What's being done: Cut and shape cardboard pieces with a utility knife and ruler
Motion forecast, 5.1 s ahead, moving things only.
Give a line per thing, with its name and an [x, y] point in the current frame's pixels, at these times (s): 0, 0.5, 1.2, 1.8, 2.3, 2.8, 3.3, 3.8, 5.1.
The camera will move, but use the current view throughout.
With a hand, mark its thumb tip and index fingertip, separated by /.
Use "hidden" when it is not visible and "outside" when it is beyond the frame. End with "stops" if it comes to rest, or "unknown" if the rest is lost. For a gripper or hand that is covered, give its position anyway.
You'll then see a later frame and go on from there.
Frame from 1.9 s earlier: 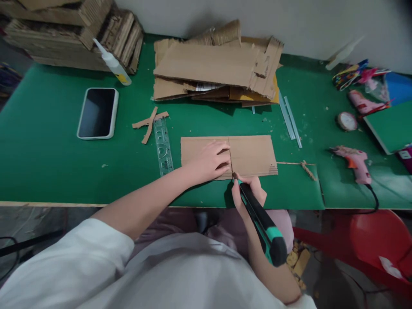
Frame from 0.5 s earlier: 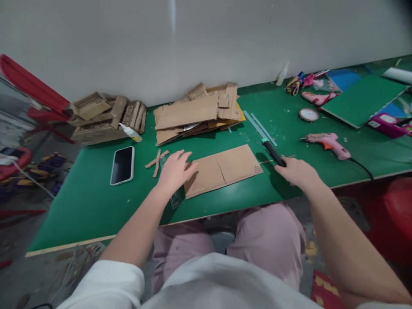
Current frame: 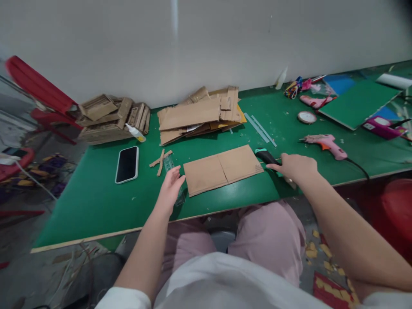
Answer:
creased rectangular cardboard piece: [223, 170] [214, 174] [215, 185] [219, 189] [228, 176] [226, 187] [226, 190] [214, 189] [216, 188]
left hand: [184, 174]/[181, 166] [187, 172]/[184, 165] [175, 182]/[178, 176] [202, 179]/[205, 173] [219, 202]/[216, 179] [211, 201]/[220, 187] [215, 198]/[225, 189] [217, 193]/[220, 183] [208, 199]/[209, 187]
right hand: [266, 162]/[279, 162] [240, 169]/[241, 165] [246, 168]/[241, 165] [231, 178]/[221, 176] [226, 183]/[219, 179] [227, 219]/[223, 211] [228, 186]/[224, 185] [223, 184]/[219, 181] [220, 187]/[218, 185]

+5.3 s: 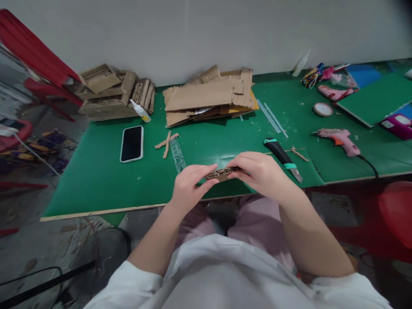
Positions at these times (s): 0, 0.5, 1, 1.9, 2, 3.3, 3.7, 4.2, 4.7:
creased rectangular cardboard piece: [222, 174] [222, 175] [231, 175] [242, 176] [243, 174] [234, 162] [226, 149] [281, 145] [246, 169]
left hand: [217, 181]/[217, 165] [217, 183]/[215, 165] [222, 179]/[220, 166] [234, 176]/[241, 166] [234, 176]/[242, 165] [227, 180]/[235, 171] [228, 180]/[244, 175] [210, 200]/[216, 190] [206, 161]/[199, 146]
right hand: [231, 172]/[228, 170] [231, 172]/[228, 170] [245, 170]/[243, 163] [245, 172]/[240, 161] [245, 171]/[242, 162] [248, 177]/[240, 167] [252, 172]/[240, 165] [289, 164]/[297, 159] [267, 163]/[266, 164]

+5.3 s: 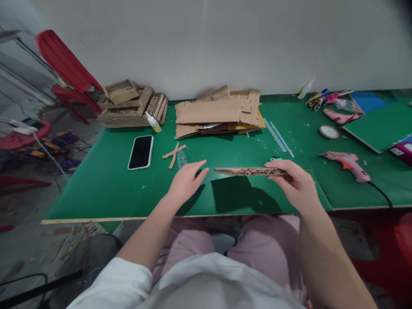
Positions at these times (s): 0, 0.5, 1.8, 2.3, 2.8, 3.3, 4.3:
creased rectangular cardboard piece: [251, 173] [234, 180] [228, 169] [234, 165] [244, 177] [248, 181] [248, 182]
clear plastic stencil ruler: [183, 160] [175, 162] [173, 172] stops
left hand: [208, 171]/[207, 163] [187, 180]/[192, 171] [209, 153]/[203, 147] [220, 170]/[197, 149] [163, 158]/[144, 139] [143, 154]/[134, 139] [136, 171]/[136, 165]
right hand: [270, 175]/[266, 167] [257, 189]/[247, 186] [251, 175]/[262, 151] [255, 164]/[253, 160] [264, 167]/[262, 169] [265, 173]/[265, 175] [261, 173]/[261, 173]

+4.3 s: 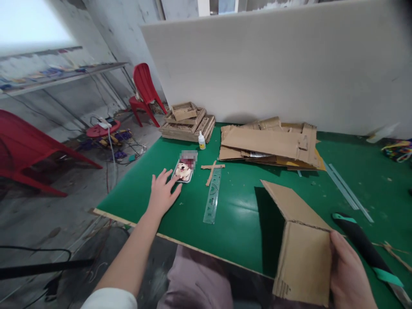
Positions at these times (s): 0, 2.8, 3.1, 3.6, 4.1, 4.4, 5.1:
creased rectangular cardboard piece: [303, 236] [299, 235] [299, 235] [295, 235] [294, 233] [293, 233] [315, 250]
left hand: [179, 184]/[180, 177] outside [196, 181]/[197, 169] [198, 165]/[183, 150] [197, 164]/[184, 150] [198, 163]/[184, 149] [273, 260]/[253, 215]
right hand: [327, 232]/[324, 231] [325, 232]/[325, 234] [324, 233]/[324, 234] [322, 234]/[323, 236] [325, 233]/[321, 234] [324, 234]/[321, 233] [372, 250]/[368, 259]

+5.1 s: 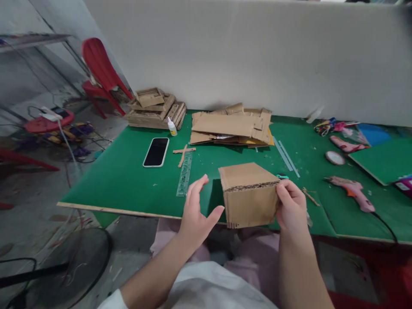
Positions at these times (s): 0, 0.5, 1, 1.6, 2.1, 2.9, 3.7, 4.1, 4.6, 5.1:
creased rectangular cardboard piece: [250, 194] [255, 197] [256, 208] [251, 208] [245, 193] [239, 184] [243, 189] [242, 189] [239, 185] [253, 209]
left hand: [218, 202]/[205, 176] [248, 211]/[246, 191] [236, 208]/[244, 207] [230, 209]/[243, 201] [222, 202]/[234, 192] [229, 205]/[217, 179] [226, 198]/[215, 177] [230, 202]/[220, 187] [229, 207]/[223, 203] [230, 208]/[238, 208]
right hand: [277, 184]/[277, 192] [261, 219]/[273, 212] [259, 230]/[277, 197] [256, 219]/[260, 204] [257, 204]/[264, 193] [246, 203]/[247, 202] [265, 195]/[262, 188] [262, 194]/[259, 192] [267, 196]/[263, 196] [277, 207]/[271, 210]

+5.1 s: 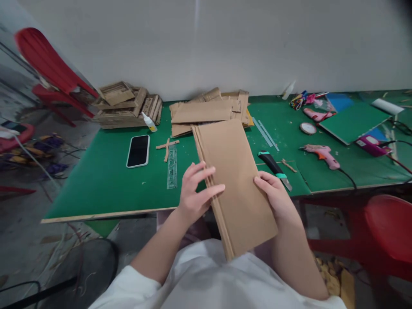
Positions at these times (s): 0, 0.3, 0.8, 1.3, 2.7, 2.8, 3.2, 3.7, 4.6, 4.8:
creased rectangular cardboard piece: [234, 185] [231, 171] [232, 182] [234, 189] [233, 196] [232, 197] [229, 199] [227, 199] [226, 206] [234, 205]
left hand: [214, 188]/[221, 185] [203, 174]/[208, 166] [219, 180]/[218, 175] [217, 180]/[217, 176] [222, 204]/[225, 193] [225, 207]/[227, 195] [226, 211]/[231, 199] [218, 189]/[218, 187] [201, 174]/[209, 178] [214, 189]/[221, 183]
right hand: [255, 179]/[251, 182] [251, 179]/[247, 178] [248, 178]/[246, 177] [247, 178]/[244, 175] [248, 201]/[248, 191] [243, 203]/[243, 191] [239, 207]/[236, 198] [249, 190]/[247, 178] [246, 192]/[241, 171] [248, 188]/[247, 171]

